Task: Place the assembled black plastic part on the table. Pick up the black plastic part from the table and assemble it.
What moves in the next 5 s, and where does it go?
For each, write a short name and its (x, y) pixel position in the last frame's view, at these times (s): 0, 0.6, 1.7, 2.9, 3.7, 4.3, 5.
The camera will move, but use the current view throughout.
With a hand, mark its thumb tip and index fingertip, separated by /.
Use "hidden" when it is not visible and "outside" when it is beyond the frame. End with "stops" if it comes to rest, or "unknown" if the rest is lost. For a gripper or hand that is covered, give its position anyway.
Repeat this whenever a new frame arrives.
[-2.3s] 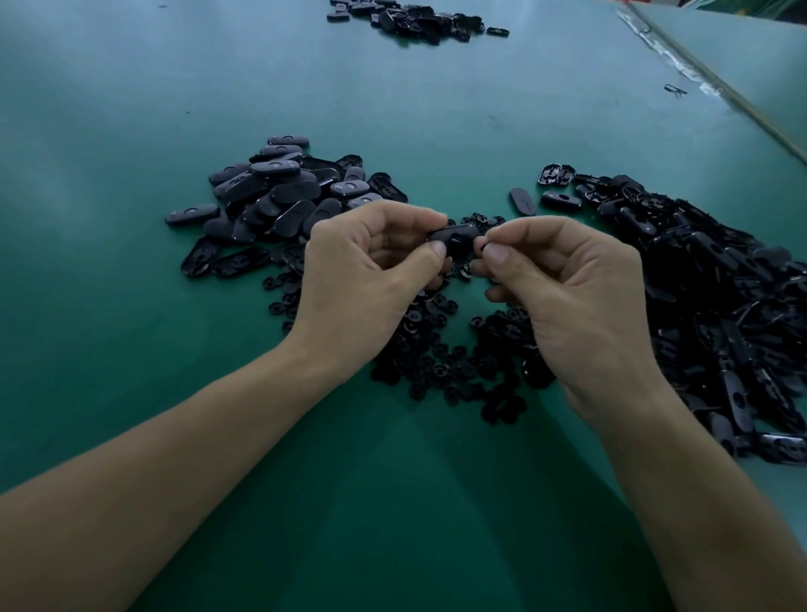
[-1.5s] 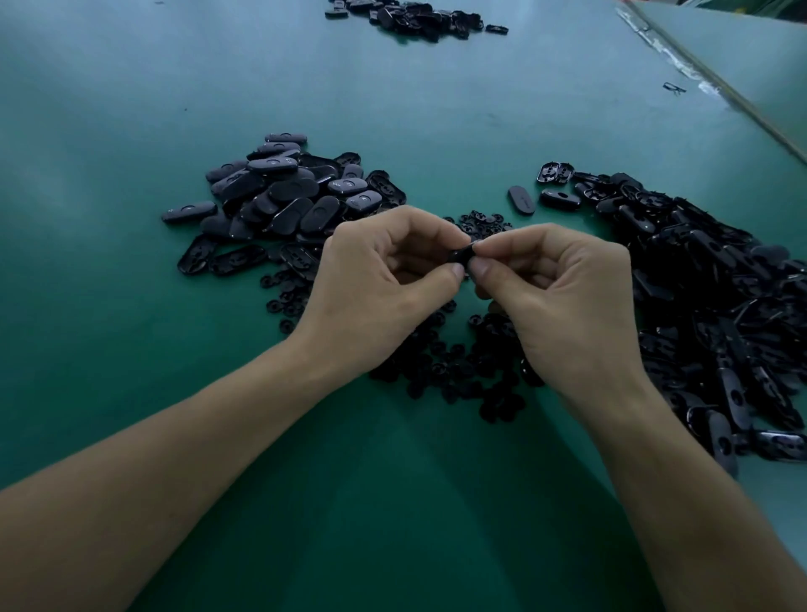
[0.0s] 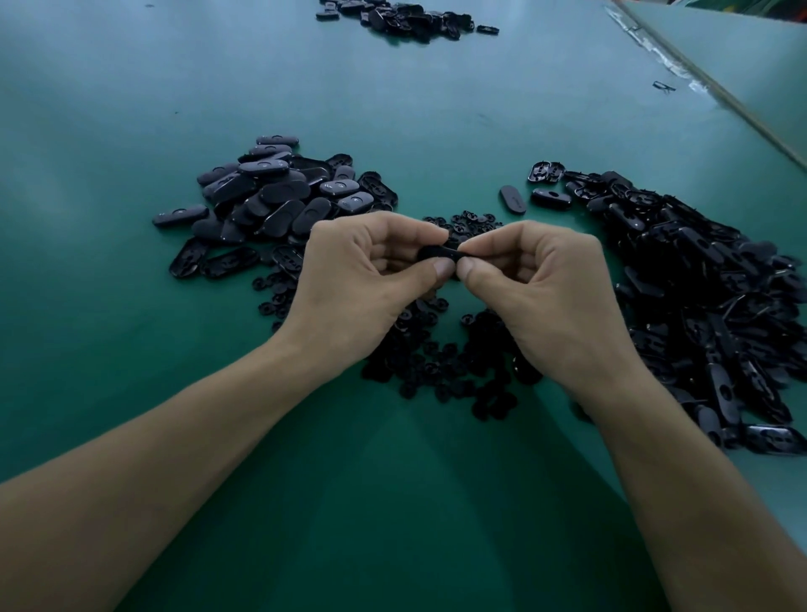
black oval plastic shell: (440, 254) (420, 221) (303, 198) stops
black oval plastic shell: hidden (567, 240) (465, 246) (446, 237) (446, 245) (445, 249) (428, 249)
left hand: (451, 269)/(447, 238) (404, 228)/(416, 210) (451, 249)/(453, 224) (427, 238)/(433, 224) (434, 247)/(439, 229) (445, 257)/(452, 232) (442, 258)/(448, 235)
right hand: (455, 262)/(457, 257) (560, 243)/(549, 202) (484, 250)/(484, 225) (453, 269)/(452, 266) (471, 243)/(468, 228) (455, 253)/(456, 245) (450, 261)/(440, 245)

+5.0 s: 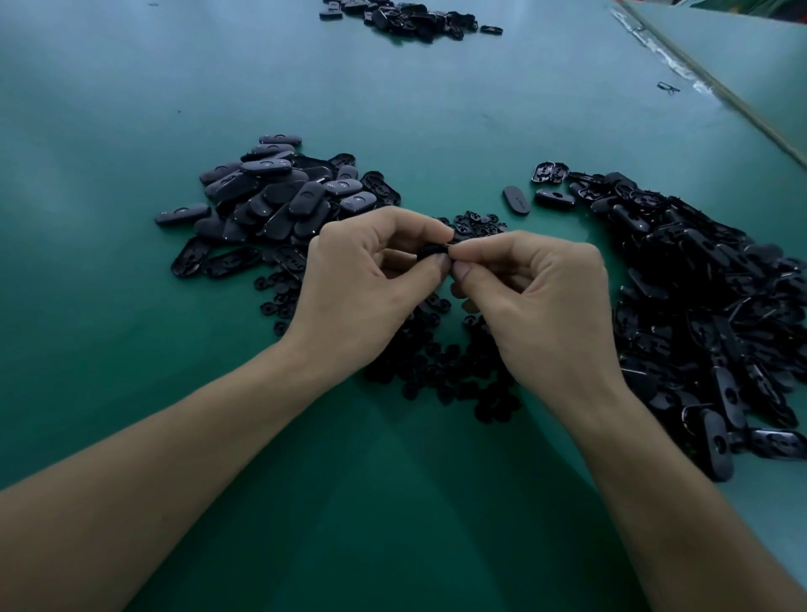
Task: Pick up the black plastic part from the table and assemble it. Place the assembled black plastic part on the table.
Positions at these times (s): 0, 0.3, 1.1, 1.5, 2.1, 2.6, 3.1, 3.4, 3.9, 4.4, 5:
black oval plastic shell: (435, 252) (438, 251) (450, 258) (450, 259) (367, 190) (332, 192) stops
black oval plastic shell: hidden hidden hidden hidden hidden hidden (473, 239) (460, 247) (441, 237) (441, 237) (433, 229)
left hand: (446, 261)/(454, 237) (450, 259)/(456, 236) (452, 267)/(460, 240) (450, 266)/(455, 238) (394, 223)/(366, 173) (383, 225)/(300, 157) (440, 240)/(440, 212) (449, 254)/(456, 232) (427, 233)/(432, 218) (427, 234)/(432, 219) (421, 228)/(423, 213)
right hand: (455, 264)/(445, 247) (454, 266)/(451, 243) (459, 266)/(464, 256) (457, 267)/(460, 256) (554, 266)/(524, 236) (570, 244)/(551, 234) (491, 237)/(499, 214) (473, 246)/(479, 236) (441, 277)/(436, 246) (444, 267)/(445, 268) (474, 257)/(461, 248)

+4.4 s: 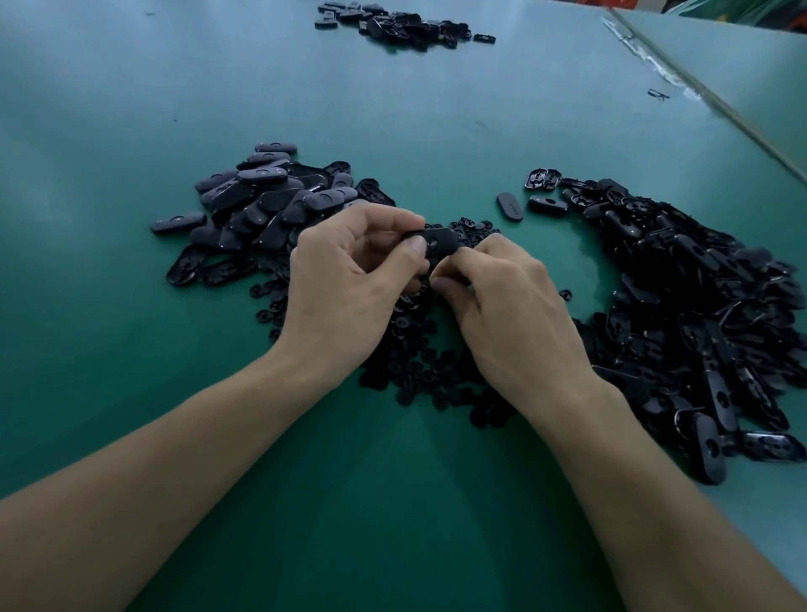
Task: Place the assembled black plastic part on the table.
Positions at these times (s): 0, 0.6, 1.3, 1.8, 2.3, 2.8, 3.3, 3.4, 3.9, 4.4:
black oval plastic shell: (434, 242) (426, 235) (437, 253) (442, 255) (444, 252) (438, 255) (426, 250) (432, 254) (441, 256) (439, 259)
left hand: (420, 239)/(425, 225) (414, 234)/(416, 219) (433, 258)/(438, 237) (440, 260)/(446, 235) (433, 254)/(441, 235) (437, 262)/(446, 239) (442, 261)/(439, 242) (440, 260)/(442, 240) (447, 267)/(451, 239) (444, 267)/(452, 240)
right hand: (437, 272)/(438, 273) (467, 262)/(454, 253) (453, 256)/(447, 249) (458, 255)/(454, 250) (469, 251)/(467, 250) (449, 256)/(447, 249) (451, 259)/(437, 242) (455, 258)/(449, 240) (453, 270)/(460, 253) (453, 265)/(457, 260)

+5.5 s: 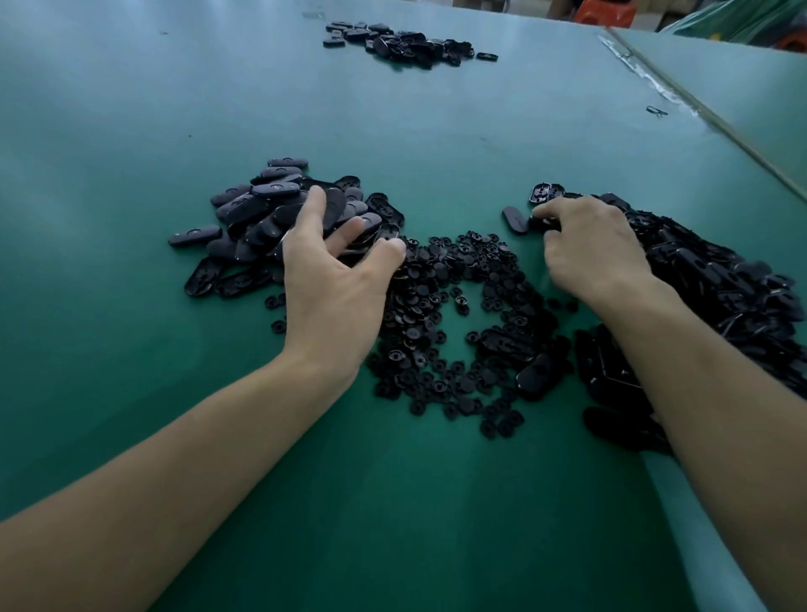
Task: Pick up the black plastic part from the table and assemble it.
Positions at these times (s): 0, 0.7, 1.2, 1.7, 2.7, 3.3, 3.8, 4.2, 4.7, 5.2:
black oval plastic shell: (329, 207) (339, 220) stops
black oval plastic shell: (542, 223) (541, 251) (537, 240) (446, 263) (452, 262) (450, 271) stops
left hand: (400, 235)/(317, 180) (418, 254)/(425, 244) (439, 258)/(437, 238) (444, 263)/(440, 241) (436, 267)/(441, 246) (448, 277)/(459, 249) (451, 284)/(462, 258) (454, 283)/(465, 257) stops
right hand: (557, 235)/(535, 209) (534, 259)/(539, 237) (544, 246)/(531, 229) (471, 273)/(466, 262) (477, 259)/(475, 247) (458, 275)/(457, 265) (457, 278)/(466, 275) (460, 278)/(460, 252) (462, 285)/(464, 267) (464, 281)/(464, 281)

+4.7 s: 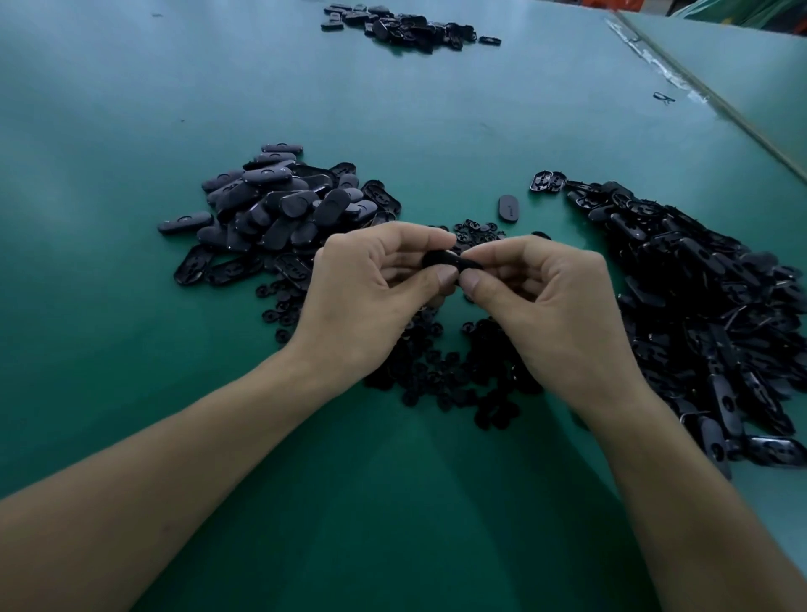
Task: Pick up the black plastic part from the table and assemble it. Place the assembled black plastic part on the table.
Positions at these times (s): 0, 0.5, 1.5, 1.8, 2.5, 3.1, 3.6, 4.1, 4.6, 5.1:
black oval plastic shell: (450, 261) (448, 261) (341, 203) (336, 202) (324, 199) stops
black oval plastic shell: hidden hidden (547, 240) (485, 250) (457, 253) (417, 240) (443, 248) (437, 246) (450, 253) (444, 255)
left hand: (453, 274)/(459, 238) (455, 274)/(456, 241) (397, 225)/(325, 170) (386, 237)/(318, 153) (431, 243)/(440, 233) (428, 239)/(431, 198) (452, 251)/(440, 217) (439, 239)/(436, 226) (446, 239)/(439, 232) (449, 260)/(450, 238)
right hand: (458, 274)/(459, 255) (460, 270)/(459, 270) (567, 257)/(540, 243) (499, 261)/(500, 239) (476, 280)/(476, 262) (493, 256)/(490, 274) (485, 262)/(471, 253) (489, 240)/(490, 232) (466, 258)/(461, 248) (456, 268)/(451, 260)

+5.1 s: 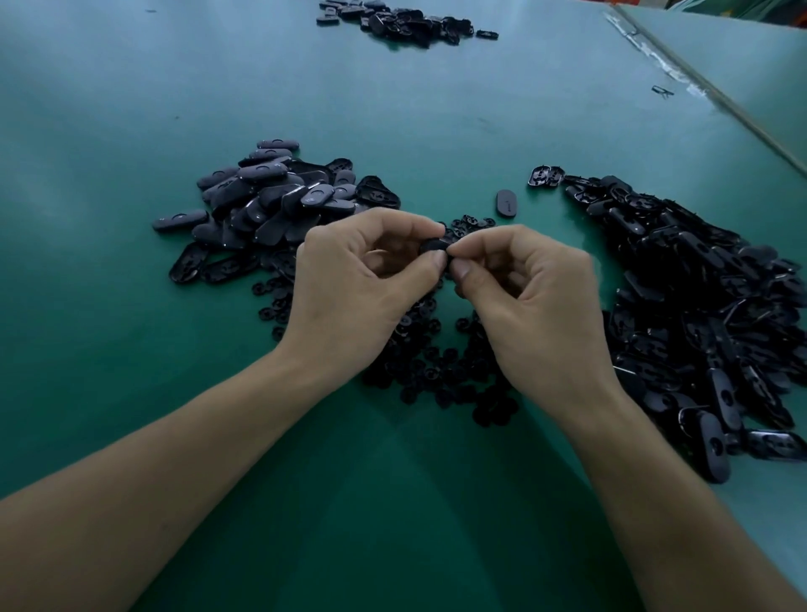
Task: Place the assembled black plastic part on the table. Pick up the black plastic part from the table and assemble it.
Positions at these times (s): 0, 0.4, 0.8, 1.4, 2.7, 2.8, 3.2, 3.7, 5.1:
black oval plastic shell: (436, 249) (442, 255) (430, 254) (446, 251) (442, 264) (441, 261) (378, 208) (306, 188) (306, 188)
black oval plastic shell: (532, 365) (532, 365) (532, 365) (532, 365) (532, 365) (532, 365) (532, 365) (531, 353) (463, 277)
left hand: (441, 255)/(443, 231) (447, 264)/(447, 238) (451, 269)/(440, 242) (447, 261)/(446, 236) (448, 274)/(444, 253) (447, 270)/(445, 253) (376, 219)/(381, 191) (376, 221)/(288, 162) (472, 306)/(465, 262)
right hand: (449, 262)/(443, 254) (454, 260)/(455, 254) (456, 256)/(440, 242) (453, 259)/(448, 233) (459, 271)/(453, 262) (458, 268)/(452, 253) (574, 269)/(550, 280) (515, 373)/(512, 312) (467, 272)/(471, 258)

